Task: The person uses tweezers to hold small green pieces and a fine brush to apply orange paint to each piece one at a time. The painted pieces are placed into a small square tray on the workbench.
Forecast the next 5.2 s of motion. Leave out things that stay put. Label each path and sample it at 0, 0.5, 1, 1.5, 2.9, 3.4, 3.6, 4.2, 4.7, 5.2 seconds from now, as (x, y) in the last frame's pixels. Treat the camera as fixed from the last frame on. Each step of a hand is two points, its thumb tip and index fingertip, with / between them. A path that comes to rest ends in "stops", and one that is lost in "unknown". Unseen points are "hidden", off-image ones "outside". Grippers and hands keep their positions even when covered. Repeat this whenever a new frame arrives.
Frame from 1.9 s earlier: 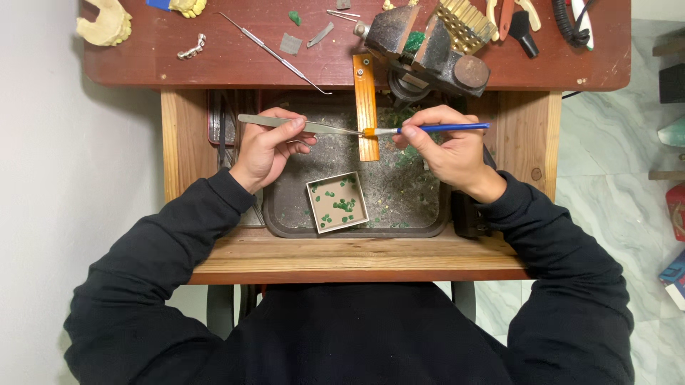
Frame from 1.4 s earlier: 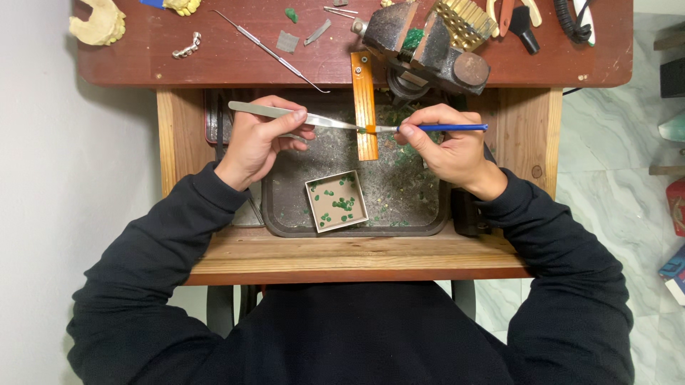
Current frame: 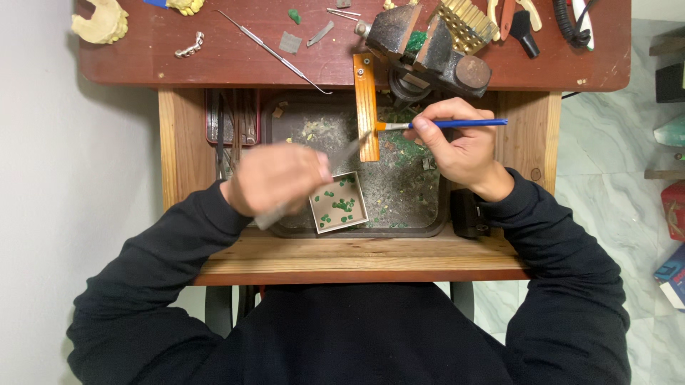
metal tweezers: (316, 180) (329, 196) (328, 197) (328, 197) (311, 147) (328, 160) (327, 163) (330, 162) (330, 154) (279, 141)
blue-handled brush: (441, 124) (429, 132) (427, 134) (430, 134) (454, 125) (457, 121) (457, 122) (455, 124) (455, 125) (458, 131)
left hand: (321, 189)/(329, 178) (330, 211)/(333, 200) (330, 211)/(334, 200) (330, 211)/(334, 200) (330, 153)/(333, 145) (352, 142)/(348, 140) (352, 148)/(347, 144) (351, 146)/(346, 144) (353, 141)/(349, 143) (293, 140)/(288, 134)
right hand: (414, 118)/(416, 123) (399, 131)/(402, 138) (398, 134)/(403, 141) (403, 131)/(405, 139) (431, 122)/(437, 117) (436, 117)/(440, 116) (436, 118)/(442, 117) (434, 122)/(439, 121) (433, 122)/(438, 121) (433, 128)/(437, 127)

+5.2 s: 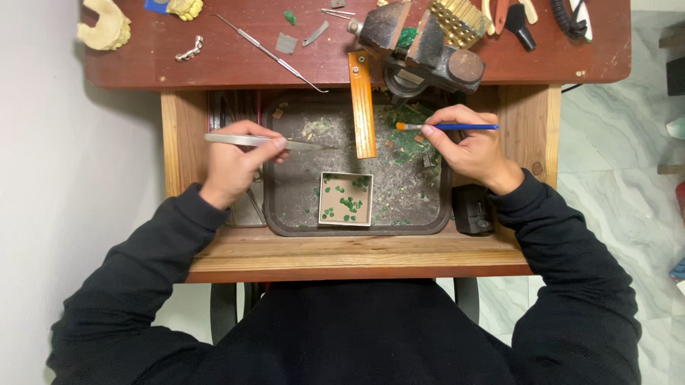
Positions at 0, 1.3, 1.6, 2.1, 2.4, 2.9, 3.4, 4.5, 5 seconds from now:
metal tweezers: (273, 143) (289, 121) (289, 122) (290, 131) stops
blue-handled brush: (447, 126) (418, 145) (417, 148) (422, 141) (413, 146) (416, 141) (418, 136) (412, 130) (415, 139)
small green piece: (339, 148) (358, 138) stops
left hand: (287, 142)/(282, 137) (309, 120)/(302, 115) (308, 122)/(303, 116) (309, 131)/(304, 122) stops
right hand: (423, 124)/(427, 124) (388, 144)/(394, 146) (387, 147)/(393, 150) (393, 138)/(399, 141) (385, 145)/(390, 147) (388, 137)/(393, 142) (391, 136)/(394, 137) (387, 127)/(391, 129) (388, 138)/(392, 140)

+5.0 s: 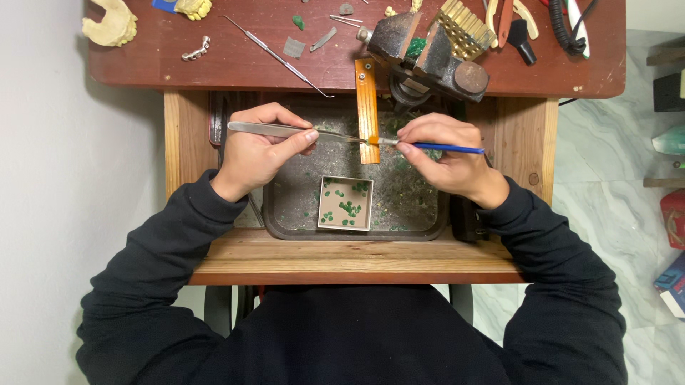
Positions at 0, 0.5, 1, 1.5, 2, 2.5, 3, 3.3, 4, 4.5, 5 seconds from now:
metal tweezers: (296, 133) (296, 133) (330, 198) (329, 197) (330, 197) (328, 233) (304, 158) (329, 163) stops
blue-handled brush: (426, 145) (429, 143) (442, 133) (438, 147) (439, 147) (455, 138) (463, 125) stops
small green piece: (366, 141) (367, 142) (375, 158) (376, 155) (377, 155) hidden hidden hidden hidden hidden hidden
left hand: (315, 134)/(310, 124) (314, 133)/(311, 125) (326, 216)/(333, 204) (323, 217)/(331, 202) (325, 215)/(331, 202) (333, 238)/(335, 235) (329, 160)/(328, 153) (352, 145)/(350, 140) stops
right hand: (399, 143)/(402, 145) (403, 139)/(405, 142) (414, 133)/(421, 135) (405, 147)/(413, 150) (408, 147)/(414, 149) (423, 134)/(432, 138) (432, 118)/(441, 123) stops

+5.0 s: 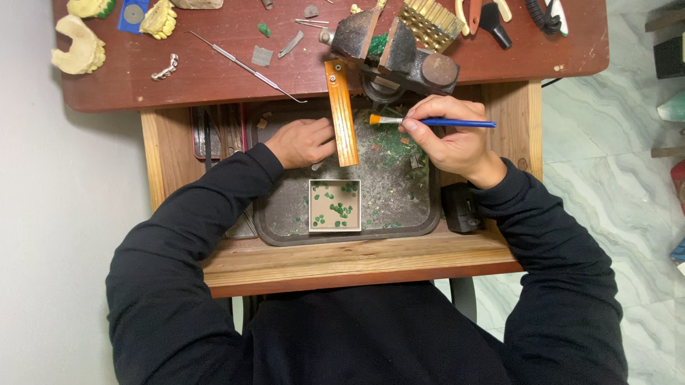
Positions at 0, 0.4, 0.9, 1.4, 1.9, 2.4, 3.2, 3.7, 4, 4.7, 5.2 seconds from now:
metal tweezers: (318, 165) (317, 165) (317, 163) (316, 153) (311, 113) (312, 113) (303, 190) (310, 193) (311, 193) (302, 192) (305, 191)
blue-handled brush: (432, 122) (432, 121) (432, 121) (431, 121) (432, 122) (431, 122) (430, 133) (405, 141) (406, 141) (401, 148) (400, 152)
left hand: (335, 144)/(332, 144) (333, 143)/(332, 142) (338, 143)/(335, 144) (328, 134)/(322, 136) (326, 116)/(326, 111) (333, 112)/(328, 108) (305, 209)/(309, 198) (310, 218)/(314, 199) (314, 220)/(316, 200) (303, 207)/(305, 197) (308, 206)/(310, 195)
right hand: (402, 119)/(409, 121) (402, 118)/(409, 121) (402, 119)/(409, 121) (401, 119)/(408, 121) (401, 119)/(408, 121) (401, 119)/(407, 121) (398, 131)/(404, 132) (377, 140)/(384, 143) (383, 138)/(386, 144) (374, 147)/(380, 149) (372, 149)/(379, 151)

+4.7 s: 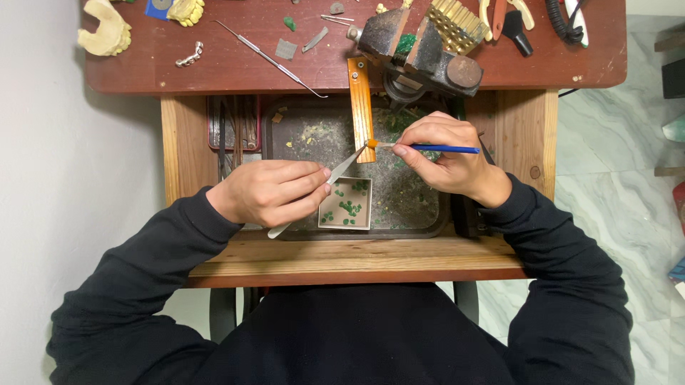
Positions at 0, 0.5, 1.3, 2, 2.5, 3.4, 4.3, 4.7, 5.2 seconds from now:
metal tweezers: (322, 185) (326, 184) (325, 181) (312, 160) (320, 179) (325, 175) (328, 169) stops
blue-handled brush: (423, 147) (422, 150) (427, 133) (428, 135) (427, 133) (429, 143) (426, 140) (419, 148) (411, 147)
left hand: (323, 199)/(324, 190) (328, 198)/(330, 189) (336, 184)/(333, 180) (324, 160)/(324, 160) (328, 175)/(328, 177) (333, 172)/(331, 176) (337, 164)/(330, 171) stops
right hand: (395, 144)/(402, 147) (394, 146)/(401, 149) (402, 133)/(403, 133) (402, 132)/(405, 134) (404, 131)/(406, 132) (402, 141)/(402, 147) (399, 139)/(402, 140) (392, 144)/(395, 143) (389, 142)/(394, 142)

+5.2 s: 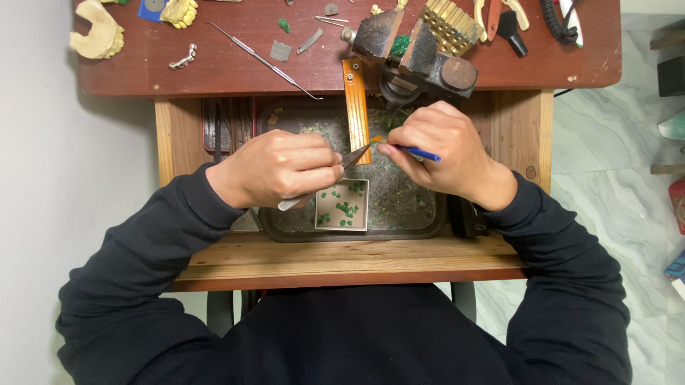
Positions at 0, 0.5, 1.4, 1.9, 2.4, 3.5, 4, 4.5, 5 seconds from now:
metal tweezers: (327, 174) (326, 172) (326, 172) (326, 172) (327, 174) (331, 183) stops
blue-handled brush: (407, 149) (410, 147) (415, 140) (414, 135) (414, 139) (413, 144) stops
left hand: (334, 168)/(329, 178) (331, 166)/(328, 176) (331, 166)/(328, 174) (328, 166)/(327, 176) (330, 168)/(329, 176) (342, 187)/(336, 184) (343, 203)/(335, 195) stops
right hand: (385, 144)/(390, 144) (387, 142)/(389, 141) (389, 138)/(389, 137) (391, 131)/(391, 132) (388, 136)/(389, 137) (386, 140)/(389, 141) stops

